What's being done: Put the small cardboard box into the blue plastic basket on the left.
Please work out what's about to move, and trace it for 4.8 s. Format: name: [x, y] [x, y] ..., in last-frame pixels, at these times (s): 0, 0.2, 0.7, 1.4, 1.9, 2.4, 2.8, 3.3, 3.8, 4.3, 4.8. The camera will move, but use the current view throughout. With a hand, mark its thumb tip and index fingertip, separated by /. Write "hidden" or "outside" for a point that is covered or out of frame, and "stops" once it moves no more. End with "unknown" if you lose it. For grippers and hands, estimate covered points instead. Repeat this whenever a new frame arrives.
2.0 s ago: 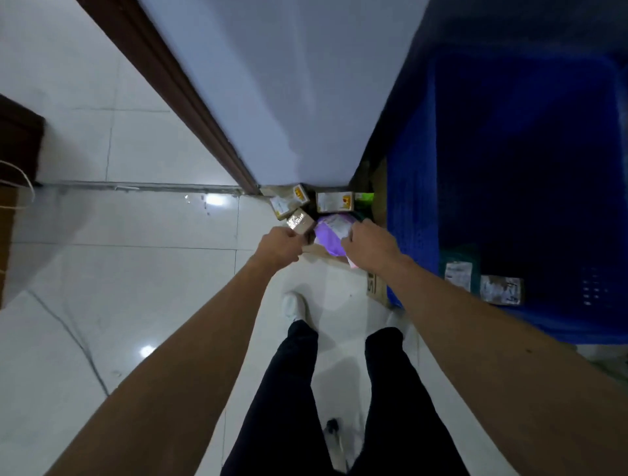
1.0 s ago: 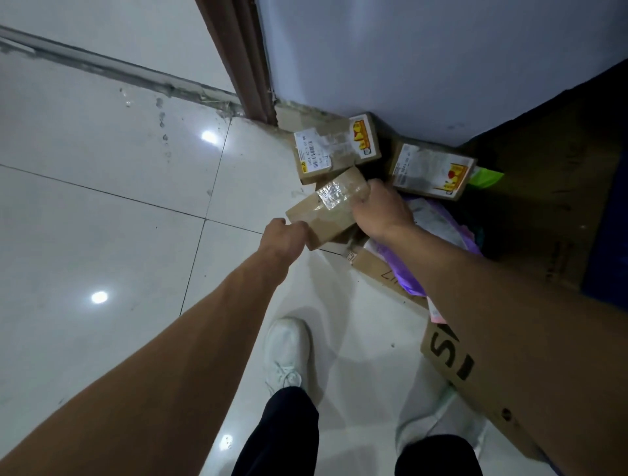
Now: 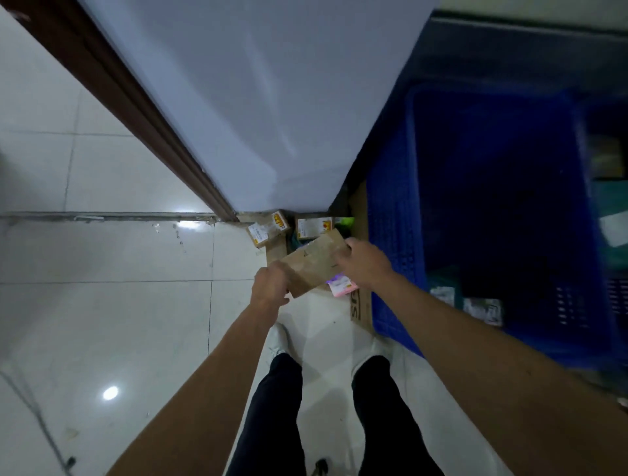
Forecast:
small taped cardboard box: [313, 262] [347, 274] [427, 297] [576, 261] [598, 241] [626, 269] [608, 295] [514, 278] [483, 280] [473, 283] [482, 282]
left hand: [287, 268]/[288, 272] [306, 268]/[310, 278] [373, 269]/[371, 285] [499, 243]/[480, 245] [534, 210]/[520, 215] [553, 257]/[552, 247] [577, 276]/[559, 268] [499, 268]/[491, 260] [470, 277]/[463, 266] [459, 281]/[455, 269] [478, 289]/[469, 271]
right hand: [337, 250]/[343, 247] [372, 262]/[380, 256] [465, 289]/[459, 278] outside/[611, 258] outside outside [625, 291]/outside [528, 282]/[527, 259] [494, 276]/[486, 259] [480, 282]/[479, 269] [528, 297]/[531, 276]

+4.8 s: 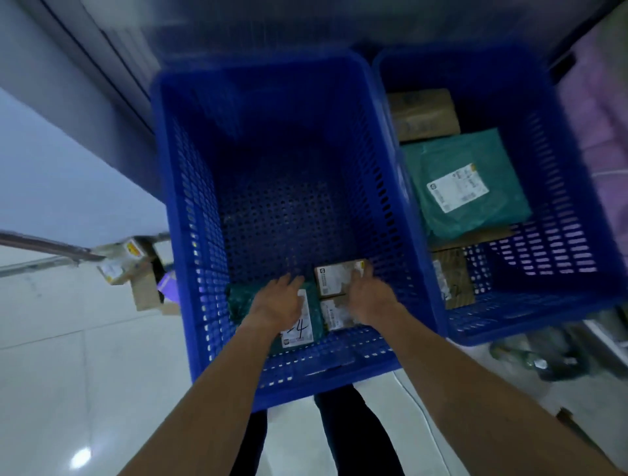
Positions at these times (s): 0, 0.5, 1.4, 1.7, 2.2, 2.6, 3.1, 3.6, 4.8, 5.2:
small cardboard box with yellow sticker: [124, 260] [124, 260] [124, 260] [124, 260] [120, 262] [126, 267] [81, 264] [25, 271] [327, 317] [350, 314]
left hand: [301, 294]/[299, 272] [220, 362]/[226, 306] outside [43, 317]/[56, 310] [105, 290]/[102, 289] [97, 288]/[102, 280] [37, 283]/[41, 286] outside [288, 328]/[281, 310] [333, 312]/[312, 297]
right hand: [357, 290]/[364, 264] [295, 368]/[312, 340] [74, 382]/[104, 372] [97, 306]/[115, 300] [136, 269]/[136, 253] [136, 269]/[146, 262] [86, 267]/[102, 261] [30, 275]/[73, 246] [359, 319]/[372, 273] [372, 315]/[380, 285]

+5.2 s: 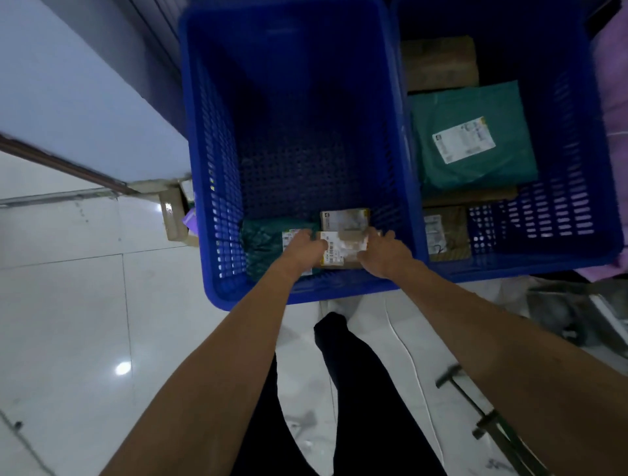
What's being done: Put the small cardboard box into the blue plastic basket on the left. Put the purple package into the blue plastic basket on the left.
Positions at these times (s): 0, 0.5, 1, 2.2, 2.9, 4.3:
small cardboard box with yellow sticker: [196, 187] [196, 187] [196, 187] [196, 187] [200, 189] [41, 179]
left hand: [325, 241]/[310, 230] [336, 247]/[325, 237] [287, 247]/[278, 238] [110, 224]/[118, 224] [185, 205]/[189, 196] outside/[8, 193]
right hand: [360, 249]/[373, 225] [363, 254]/[364, 235] [348, 262]/[356, 250] [161, 220]/[179, 221] [215, 190]/[226, 186] [91, 188]/[125, 199]

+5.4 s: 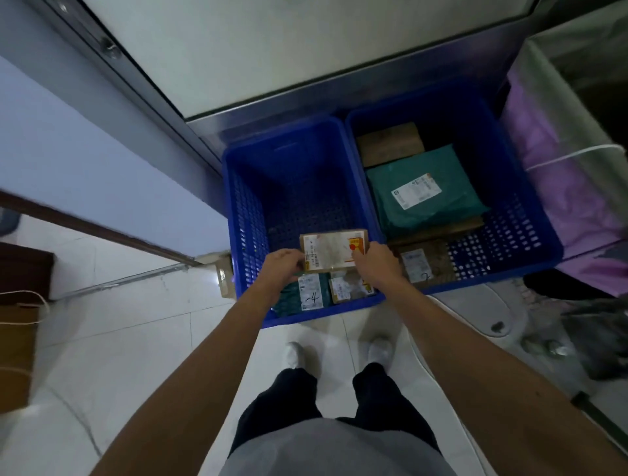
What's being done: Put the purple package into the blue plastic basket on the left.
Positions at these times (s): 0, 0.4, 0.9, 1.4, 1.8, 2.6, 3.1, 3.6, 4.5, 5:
small cardboard box with yellow sticker: [335, 250] [334, 247] [334, 249] [341, 261] stops
left hand: [304, 258]/[309, 260] [311, 247]/[310, 255] [317, 253]/[314, 257] [332, 264]/[328, 269] [329, 265]/[325, 269] [310, 253]/[312, 255] [240, 267]/[245, 272] [153, 311]/[157, 312] [156, 300]/[159, 303] [203, 287]/[203, 294]
right hand: [353, 249]/[364, 256] [350, 247]/[362, 249] [340, 254]/[349, 227] [347, 271]/[351, 248] [346, 274]/[355, 252] [313, 262]/[334, 248] [267, 277]/[282, 285] [190, 315]/[203, 316] [194, 314]/[209, 315] [230, 297]/[238, 302]

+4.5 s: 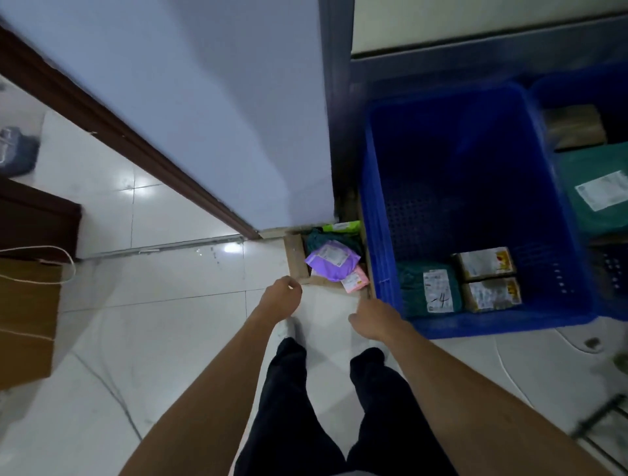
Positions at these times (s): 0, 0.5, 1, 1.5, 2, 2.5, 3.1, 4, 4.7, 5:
purple plastic mailer: [333, 260] [333, 260] [333, 260] [334, 253] [313, 247] [299, 236] [333, 216] [495, 260] [475, 247] [463, 265]
left hand: [298, 290]/[300, 293] [307, 271]/[302, 278] [311, 275]/[309, 279] [311, 256]/[309, 259] [300, 244]/[295, 253] [277, 234]/[287, 232] [292, 221]/[304, 208] [491, 233]/[485, 236] [443, 215]/[452, 223] [429, 225]/[433, 237]
right hand: [353, 314]/[362, 315] [334, 285]/[339, 291] [335, 280]/[334, 285] [344, 255]/[341, 255] [332, 255]/[333, 246] [339, 259]/[336, 261] [387, 230]/[390, 223] [578, 255]/[559, 265] [568, 237]/[541, 247] [534, 245]/[515, 257]

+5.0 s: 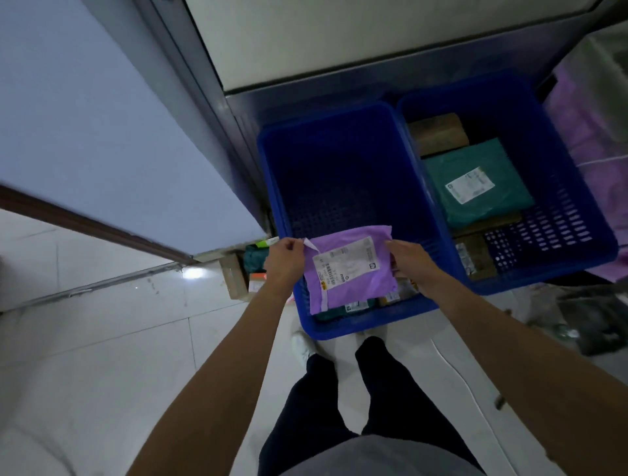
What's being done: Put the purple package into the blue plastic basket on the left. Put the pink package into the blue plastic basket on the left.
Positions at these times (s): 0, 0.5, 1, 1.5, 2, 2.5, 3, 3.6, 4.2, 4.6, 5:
purple plastic mailer: [348, 268] [349, 287] [343, 290] [348, 290] [345, 290] [345, 290] [345, 290] hidden hidden hidden hidden
pink plastic mailer: [277, 284] [277, 284] [277, 284] [277, 284] [277, 284] [277, 284] [277, 284] [277, 284] [284, 283] [280, 283] [260, 288]
left hand: [301, 239]/[307, 249] [324, 280]/[320, 259] [327, 287]/[317, 273] [339, 290]/[330, 274] [328, 282]/[319, 275] [218, 302]/[228, 302] [198, 310]/[204, 312] [251, 296]/[253, 290] [277, 276]/[275, 272] [269, 278]/[271, 278] [246, 288]/[247, 286]
right hand: [386, 245]/[378, 256] [362, 271]/[368, 280] [360, 277]/[367, 283] [376, 275]/[383, 283] [359, 278]/[375, 283] [275, 284]/[281, 296] [248, 305]/[255, 313] [274, 296]/[283, 298] [286, 287]/[307, 298] [288, 291]/[304, 299] [278, 299]/[280, 300]

